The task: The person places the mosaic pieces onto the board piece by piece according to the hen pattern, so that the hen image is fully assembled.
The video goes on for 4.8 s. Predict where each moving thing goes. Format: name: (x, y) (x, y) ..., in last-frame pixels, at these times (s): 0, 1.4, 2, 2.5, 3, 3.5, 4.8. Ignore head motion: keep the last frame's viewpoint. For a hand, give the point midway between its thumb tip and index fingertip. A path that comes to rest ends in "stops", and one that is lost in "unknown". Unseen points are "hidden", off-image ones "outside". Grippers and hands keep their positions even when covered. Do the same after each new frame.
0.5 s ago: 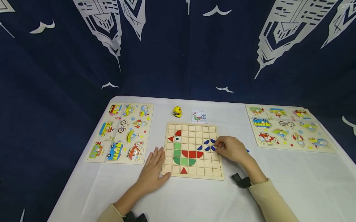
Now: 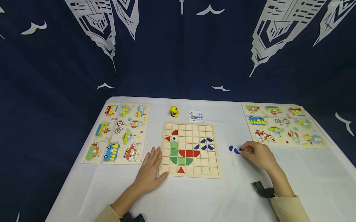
blue semicircle mosaic piece: (231, 148) (212, 151) (204, 154) stops
blue semicircle mosaic piece: (236, 151) (236, 151) (236, 151) (236, 151) (236, 151) (236, 151) (212, 155)
right hand: (244, 151) (216, 152) (209, 154) (210, 153) (241, 153) (241, 153) (221, 153)

